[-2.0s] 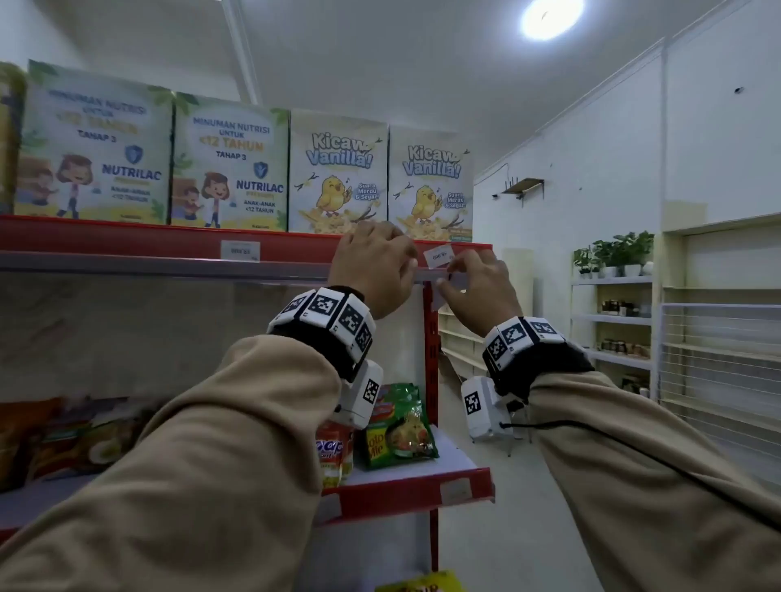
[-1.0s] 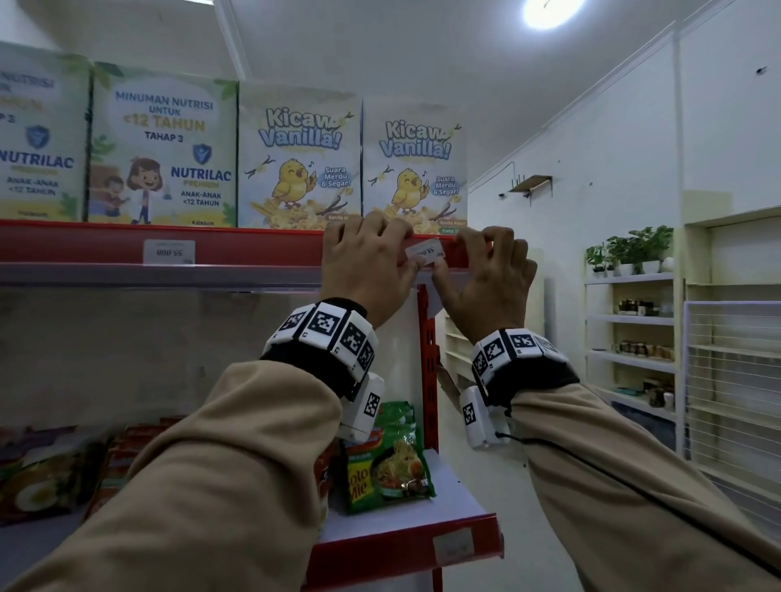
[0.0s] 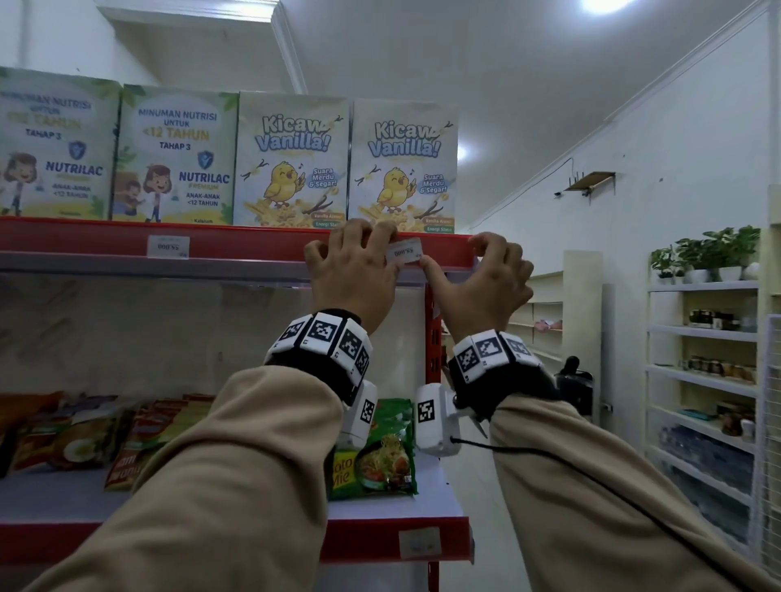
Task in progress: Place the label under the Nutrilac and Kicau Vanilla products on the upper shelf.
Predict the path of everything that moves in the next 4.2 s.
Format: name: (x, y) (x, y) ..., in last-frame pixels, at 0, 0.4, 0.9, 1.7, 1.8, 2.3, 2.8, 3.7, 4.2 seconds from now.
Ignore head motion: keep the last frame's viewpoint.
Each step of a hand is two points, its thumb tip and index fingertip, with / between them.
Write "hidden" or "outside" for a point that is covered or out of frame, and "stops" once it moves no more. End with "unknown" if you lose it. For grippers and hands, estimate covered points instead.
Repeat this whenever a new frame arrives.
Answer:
small white price label: (404, 251) (403, 255) (399, 254) (402, 256) (402, 256) (360, 213) (352, 219) (335, 228) (339, 244)
left hand: (398, 258)/(388, 228) (394, 257)/(387, 227) (365, 251)/(355, 228) (360, 255)/(347, 233) (360, 255)/(346, 233) (342, 207)/(338, 229) (346, 222)/(338, 228) (319, 230)/(313, 213) (323, 230)/(320, 227)
right hand: (425, 255)/(474, 243) (410, 254)/(440, 240) (388, 249)/(393, 231) (388, 254)/(394, 246) (387, 246)/(396, 240) (371, 213)/(379, 198) (360, 210)/(361, 206) (348, 218)/(343, 217) (350, 245)/(351, 234)

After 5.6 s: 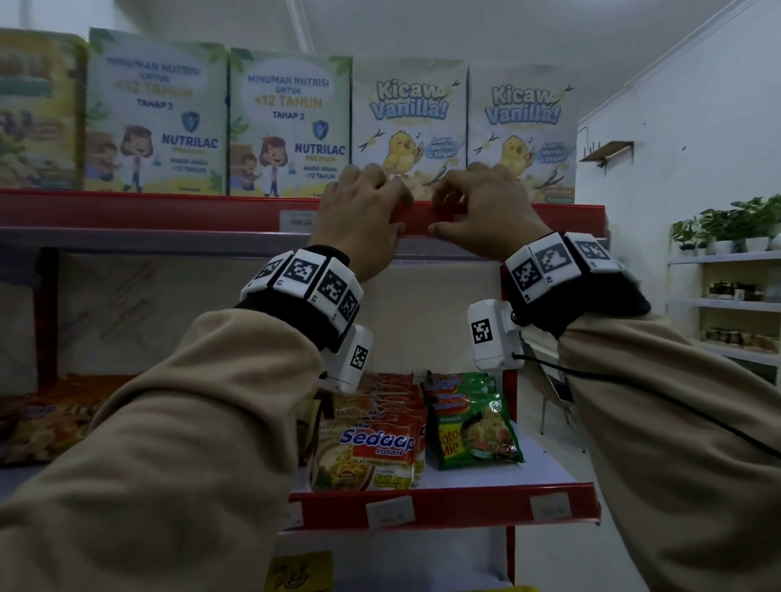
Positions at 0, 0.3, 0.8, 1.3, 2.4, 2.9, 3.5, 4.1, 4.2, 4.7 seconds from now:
small white price label: (298, 222) (298, 222) (298, 222) (290, 222) (271, 177) (261, 192) (220, 174) (216, 203) (217, 206) (221, 217)
left hand: (402, 222)/(403, 196) (306, 225)/(306, 195) (267, 229)/(261, 197) (265, 228)/(252, 195) (254, 182)/(259, 192) (251, 188)/(248, 208) (195, 216)/(182, 193) (191, 193)/(192, 192) stops
right hand: (426, 223)/(435, 202) (337, 225)/(363, 200) (292, 220)/(311, 193) (280, 216)/(285, 203) (258, 168)/(274, 153) (253, 173)/(251, 152) (227, 174)/(229, 170) (217, 198)/(222, 189) (216, 201)/(225, 196) (215, 201)/(228, 201)

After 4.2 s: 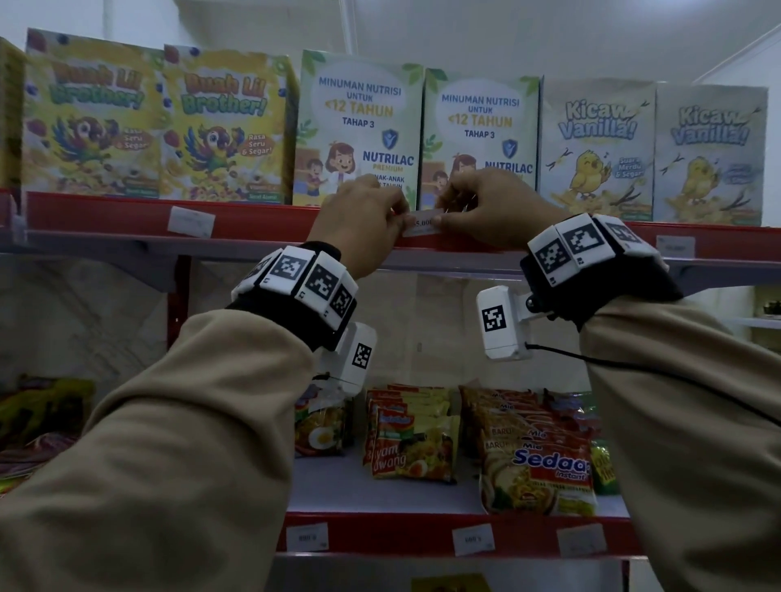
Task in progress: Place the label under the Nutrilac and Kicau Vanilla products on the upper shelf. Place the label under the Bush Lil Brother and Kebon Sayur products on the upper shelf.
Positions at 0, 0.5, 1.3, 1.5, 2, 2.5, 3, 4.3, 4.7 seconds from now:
small white price label: (421, 222) (421, 233) (420, 237) (418, 238) (428, 236) stops
small white price label: (190, 222) (190, 222) (190, 222) (190, 222) (190, 222) (190, 222) (184, 227) (155, 207) (144, 217)
left hand: (411, 210)/(402, 210) (413, 212)/(401, 213) (395, 204)/(391, 205) (385, 219)/(385, 210) (243, 230)/(237, 200) (152, 230)/(148, 195) (155, 227)/(163, 196) (147, 213)/(140, 212) (141, 222)/(134, 206)
right hand: (433, 219)/(437, 214) (433, 219)/(437, 218) (433, 221)/(436, 217) (426, 220)/(421, 209) (305, 229)/(325, 210) (199, 228)/(223, 207) (174, 230)/(179, 207) (160, 205)/(177, 206) (154, 199)/(156, 193)

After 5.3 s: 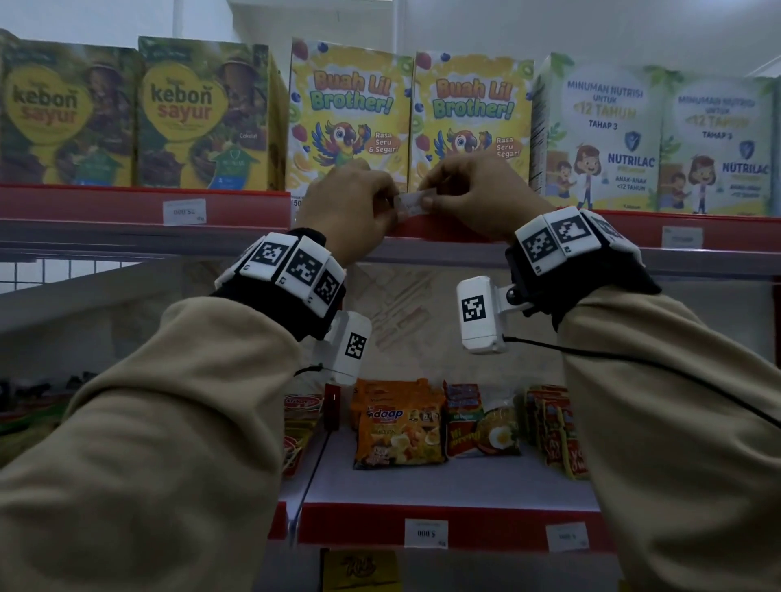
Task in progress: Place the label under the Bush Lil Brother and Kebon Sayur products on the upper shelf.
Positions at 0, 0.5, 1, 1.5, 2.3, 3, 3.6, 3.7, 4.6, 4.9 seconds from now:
small white price label: (414, 204) (414, 216) (410, 226) stops
left hand: (407, 211)/(396, 196) (403, 208)/(396, 201) (403, 206)/(393, 203) (395, 209)/(392, 200) (314, 218)/(325, 205) (205, 233)/(217, 208) (162, 219)/(163, 184) (152, 215)/(158, 184) (153, 214)/(143, 182) (151, 215)/(145, 182)
right hand: (425, 197)/(421, 192) (427, 208)/(424, 205) (431, 211)/(428, 207) (431, 211)/(430, 201) (345, 219)/(349, 208) (261, 213)/(280, 188) (219, 210)/(265, 191) (205, 207)/(244, 190) (172, 211)/(178, 190) (166, 196)/(172, 193)

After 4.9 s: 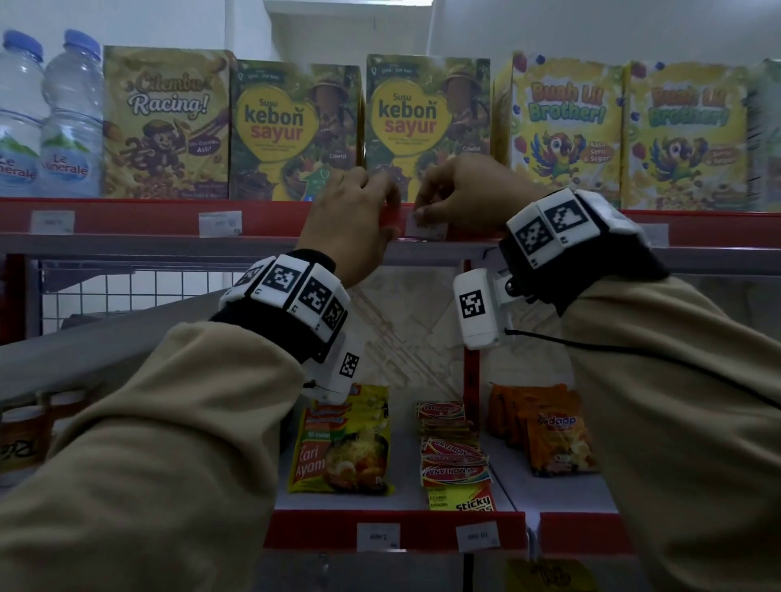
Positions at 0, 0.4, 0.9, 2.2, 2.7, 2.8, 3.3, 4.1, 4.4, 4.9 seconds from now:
small white price label: (425, 225) (426, 181) (409, 209) (347, 214) (353, 219) (355, 222) (355, 227) (339, 223) stops
left hand: (396, 229)/(391, 198) (396, 195)/(395, 199) (397, 202)/(387, 199) (332, 206)/(330, 197) (335, 208)/(336, 203) (335, 207)/(337, 204) (336, 207)/(336, 206) (310, 220)/(318, 197) (275, 225)/(266, 200) (176, 230)/(176, 195)
right hand: (418, 211)/(417, 208) (429, 182)/(440, 164) (423, 192)/(419, 181) (358, 205)/(358, 200) (366, 207)/(370, 206) (365, 208)/(370, 207) (368, 207)/(376, 206) (341, 212)/(345, 198) (301, 213)/(306, 202) (226, 219)/(242, 202)

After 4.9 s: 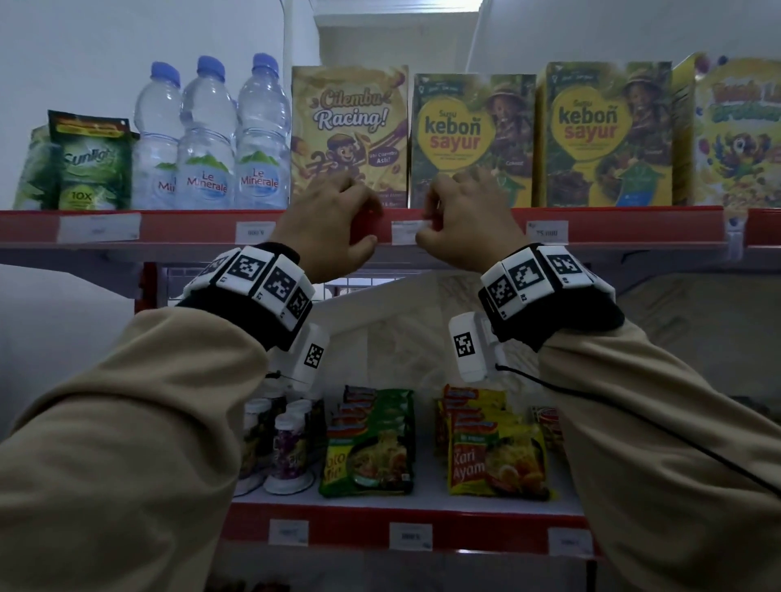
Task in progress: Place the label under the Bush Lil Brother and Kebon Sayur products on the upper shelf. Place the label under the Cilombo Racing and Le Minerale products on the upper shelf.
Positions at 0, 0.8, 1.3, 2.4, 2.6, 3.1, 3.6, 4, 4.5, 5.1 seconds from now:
small white price label: (409, 232) (405, 232) (405, 231) (393, 208) (390, 218) (383, 209) (355, 205) (361, 215) (361, 227) (360, 231)
left hand: (379, 238)/(374, 204) (377, 237)/(372, 202) (376, 236)/(373, 200) (380, 214)/(370, 214) (383, 220)/(370, 218) (362, 203)/(364, 203) (341, 212)/(335, 196) (344, 210)/(340, 203) (344, 208)/(343, 203) (342, 209)/(335, 204)
right hand: (423, 226)/(433, 209) (398, 227)/(406, 216) (396, 229)/(408, 212) (397, 205)/(411, 210) (390, 205)/(407, 189) (395, 200)/(392, 194) (363, 198)/(361, 194) (368, 213)/(374, 207) stops

